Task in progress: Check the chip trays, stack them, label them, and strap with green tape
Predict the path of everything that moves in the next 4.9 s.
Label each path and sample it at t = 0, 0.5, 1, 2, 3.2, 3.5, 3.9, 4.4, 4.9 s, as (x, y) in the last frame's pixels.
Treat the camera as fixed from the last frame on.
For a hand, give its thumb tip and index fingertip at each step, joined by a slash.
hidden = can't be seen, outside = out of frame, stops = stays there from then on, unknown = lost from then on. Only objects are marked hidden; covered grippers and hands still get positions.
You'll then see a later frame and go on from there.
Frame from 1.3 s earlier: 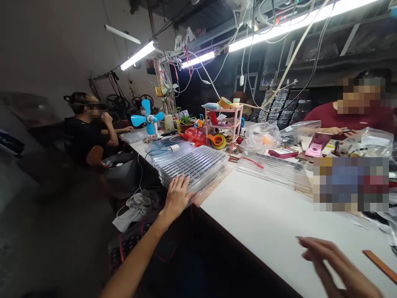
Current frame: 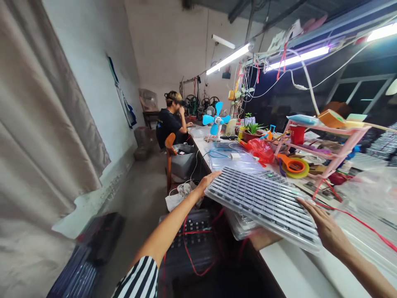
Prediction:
clear tray of black chips: (261, 204) (333, 216) outside outside outside outside outside outside outside
clear ribbed tray lid: hidden (328, 212) outside outside outside outside outside (339, 208) (256, 185)
left hand: (220, 182)/(223, 173) (247, 168)/(246, 172) (319, 255)/(310, 250) (321, 265)/(317, 252) (316, 260)/(317, 252) (316, 263)/(321, 261) (327, 277)/(327, 266) (294, 220)/(303, 237) (291, 234)/(293, 239)

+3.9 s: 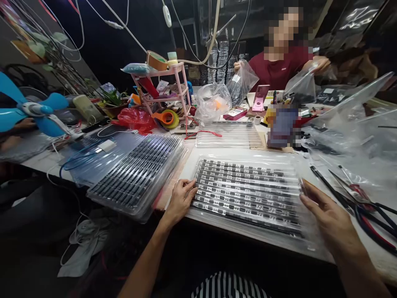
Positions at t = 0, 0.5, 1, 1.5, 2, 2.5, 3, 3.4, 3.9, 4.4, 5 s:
clear ribbed tray lid: (247, 193) (187, 138) (130, 169) stops
left hand: (195, 188)/(197, 179) (155, 179)/(170, 183) (165, 187)/(172, 187) (254, 241)/(265, 234) (270, 249)/(281, 237) (271, 249)/(282, 236) (275, 257)/(283, 238) (237, 236)/(248, 226) (240, 234)/(249, 222) (221, 219)/(231, 212) (191, 198)/(196, 192)
right hand: (300, 194)/(301, 182) (330, 168)/(311, 156) (306, 227)/(300, 227) (306, 232)/(298, 233) (302, 232)/(297, 233) (298, 227)/(292, 227) (287, 226)/(287, 229) (271, 223)/(269, 226) (247, 216)/(244, 218) (284, 171)/(279, 174) (281, 171)/(278, 172)

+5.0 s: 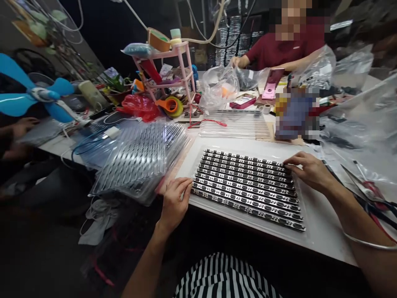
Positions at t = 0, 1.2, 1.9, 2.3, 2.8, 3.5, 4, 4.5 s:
clear tray of black chips: (246, 186) (239, 183) (239, 183) (239, 183) (239, 183) (233, 181) (240, 216) (245, 200)
clear ribbed tray lid: (133, 155) (133, 155) (145, 131) (228, 159) (239, 183) (233, 180) (239, 214) (244, 196)
left hand: (191, 186)/(195, 181) (183, 184)/(184, 177) (161, 175)/(161, 166) (171, 176)/(172, 168) (185, 180)/(186, 169) (199, 175)/(199, 162) (179, 203)/(192, 191) (182, 177)/(187, 171)
right hand: (286, 164)/(283, 165) (301, 208)/(294, 193) (316, 204)/(308, 191) (299, 181)/(287, 167) (306, 207)/(302, 190) (289, 188)/(281, 173) (323, 234)/(297, 207) (331, 213)/(314, 198)

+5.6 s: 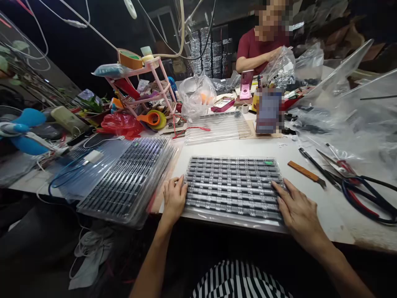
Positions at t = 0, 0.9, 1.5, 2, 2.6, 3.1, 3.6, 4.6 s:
clear tray of black chips: (233, 190) (235, 188) (232, 181) (231, 185) stops
clear ribbed tray lid with green sticker: (233, 188) (165, 181) (118, 176) stops
right hand: (282, 201)/(274, 186) (296, 195)/(290, 182) (283, 220)/(290, 194) (270, 224)/(277, 194) (239, 238)/(241, 203) (205, 233)/(206, 200) (259, 206)/(263, 180) (287, 194)/(287, 180)

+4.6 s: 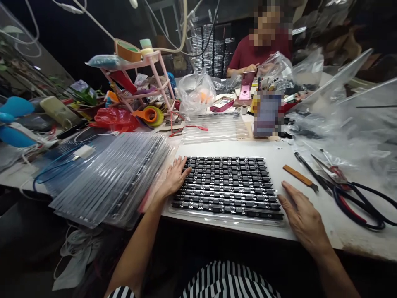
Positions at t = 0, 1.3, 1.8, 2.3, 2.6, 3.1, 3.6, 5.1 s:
left hand: (191, 167)/(186, 157) (168, 166)/(176, 161) (166, 166)/(169, 158) (171, 166)/(171, 158) (177, 168)/(174, 159) (180, 190)/(178, 177) (216, 224)/(223, 207) (237, 219)/(244, 209)

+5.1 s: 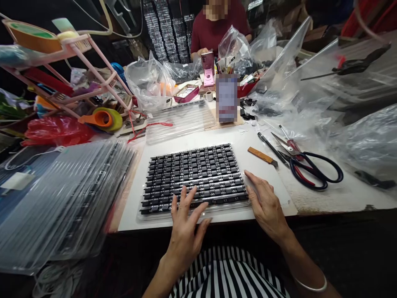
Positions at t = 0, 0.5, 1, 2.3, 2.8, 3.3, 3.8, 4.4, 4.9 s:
clear tray of black chips: (194, 180) (194, 180) (194, 180) (194, 180) (194, 180) (194, 180) (190, 182) (253, 233) (319, 263)
clear ribbed tray lid with green sticker: (53, 203) (58, 201) (61, 200) (131, 141) (195, 177) (200, 181) (193, 177) (235, 216) (300, 248)
right hand: (250, 188)/(244, 170) (249, 189)/(244, 172) (247, 191)/(244, 175) (262, 169)/(250, 154) (233, 161)/(236, 161) (235, 162)/(235, 153) (238, 167)/(230, 159) (357, 277)/(330, 261) outside/(371, 249)

